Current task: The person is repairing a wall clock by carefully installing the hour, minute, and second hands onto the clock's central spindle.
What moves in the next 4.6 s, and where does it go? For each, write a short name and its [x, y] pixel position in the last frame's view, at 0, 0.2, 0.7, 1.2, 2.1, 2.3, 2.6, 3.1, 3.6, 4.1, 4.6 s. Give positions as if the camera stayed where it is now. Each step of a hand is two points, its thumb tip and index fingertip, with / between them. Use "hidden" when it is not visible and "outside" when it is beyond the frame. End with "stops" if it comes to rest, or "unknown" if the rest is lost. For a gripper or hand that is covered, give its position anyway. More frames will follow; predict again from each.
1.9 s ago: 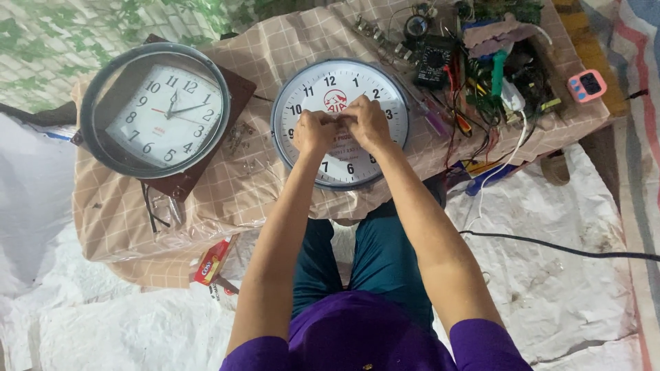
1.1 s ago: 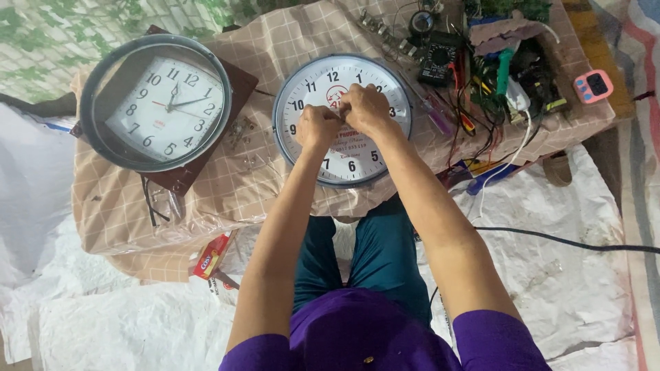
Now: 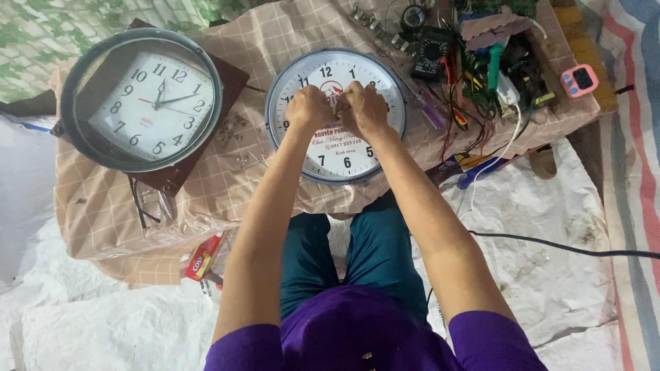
black minute hand: hidden hidden hidden [342, 115] [340, 116] [343, 119] [343, 120] [340, 122] [343, 132] stops
right hand: [345, 110]/[342, 106] [344, 109]/[344, 106] [343, 110]/[344, 108] [355, 110]/[349, 108] [354, 119]/[357, 113] [355, 123]/[358, 118] [361, 125]/[360, 120] [354, 129]/[349, 126] [344, 114]/[344, 112] stops

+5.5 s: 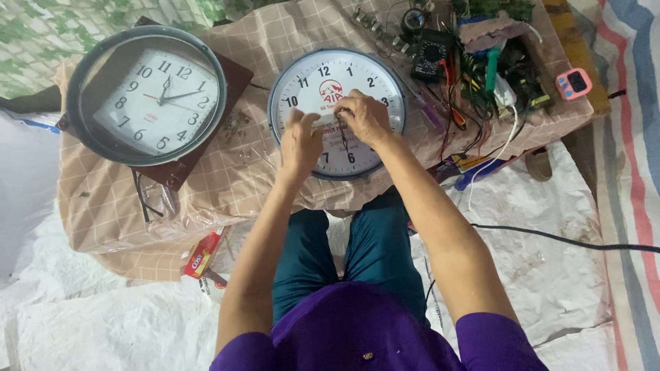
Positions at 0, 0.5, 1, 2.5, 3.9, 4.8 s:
black minute hand: [343, 135] [338, 133] [327, 130] [321, 119] hidden hidden
left hand: [315, 127]/[318, 118] [304, 151]/[289, 132] [302, 150]/[283, 130] [315, 168]/[287, 145] [339, 110]/[335, 101] [339, 101]/[336, 98]

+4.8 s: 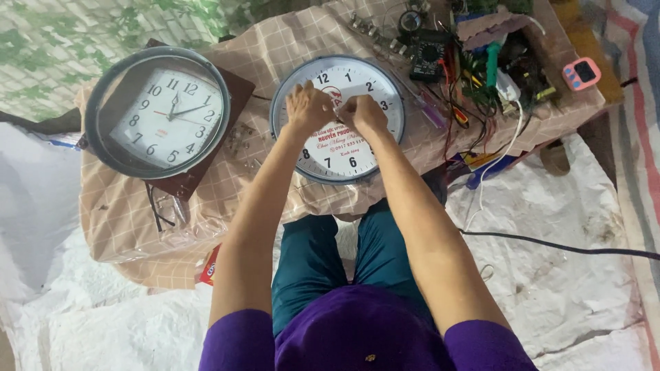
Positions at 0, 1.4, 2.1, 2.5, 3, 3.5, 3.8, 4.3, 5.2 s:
left hand: [331, 109]/[328, 107] [336, 122]/[320, 100] [321, 120]/[312, 114] [327, 138]/[333, 125] [331, 141]/[334, 124] [272, 175]/[263, 161] [249, 179]/[247, 172] [260, 173]/[257, 165] [279, 178]/[272, 179]
right hand: [344, 116]/[341, 115] [337, 116]/[344, 122] [344, 118]/[341, 116] [342, 119]/[339, 116] [343, 120]/[340, 117] [345, 136]/[338, 137] [328, 190]/[323, 191] [324, 210]/[319, 210] [321, 195]/[317, 195]

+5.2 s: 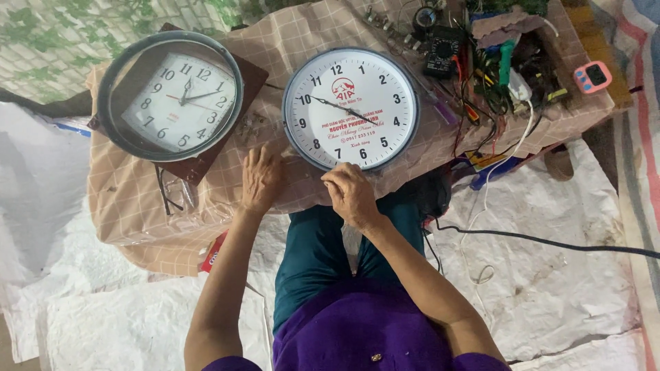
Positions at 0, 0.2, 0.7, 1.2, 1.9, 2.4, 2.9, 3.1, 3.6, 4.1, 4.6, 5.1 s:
thin second hand: hidden hidden hidden [304, 164] [349, 106] [355, 99] [343, 110] stops
left hand: [286, 163]/[279, 163] [279, 163]/[275, 164] [260, 154]/[262, 150] [290, 148]/[298, 138] [331, 114]/[331, 118] [333, 117]/[327, 119] [333, 119]/[329, 120] [333, 118]/[328, 118] [331, 115]/[324, 118] [331, 112]/[323, 115] stops
right hand: [327, 181]/[323, 180] [328, 177]/[324, 176] [313, 171]/[311, 170] [304, 133]/[298, 141] [350, 103]/[352, 107] [358, 102]/[358, 111] [351, 108]/[349, 107] [350, 110]/[348, 108] [351, 112]/[351, 109] stops

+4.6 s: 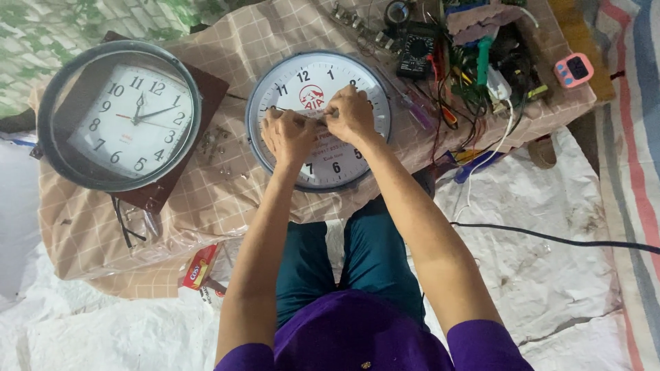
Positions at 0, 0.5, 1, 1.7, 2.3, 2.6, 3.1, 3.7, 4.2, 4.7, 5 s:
left hand: [311, 121]/[300, 121] [310, 120]/[300, 119] [304, 122]/[298, 121] [300, 127]/[298, 124] [304, 123]/[298, 120] [308, 123]/[299, 124] [323, 152]/[308, 132] [324, 151]/[307, 127] [328, 151]/[308, 129] stops

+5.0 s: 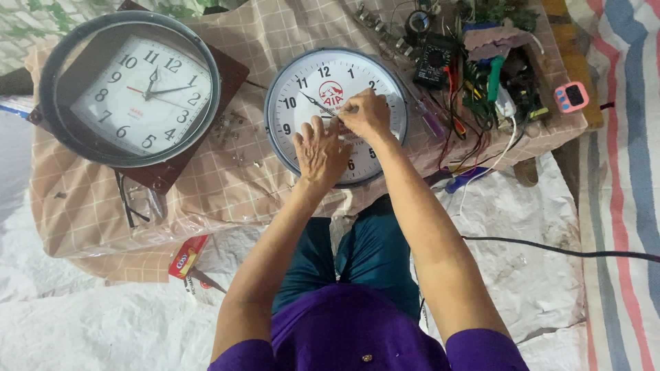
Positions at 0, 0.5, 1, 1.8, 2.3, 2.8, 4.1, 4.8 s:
left hand: [348, 145]/[334, 125] [348, 149]/[335, 119] [346, 147]/[337, 118] [346, 159]/[331, 139] [337, 135]/[330, 116] [342, 120]/[335, 124] [326, 142]/[334, 131] [333, 147]/[335, 124]

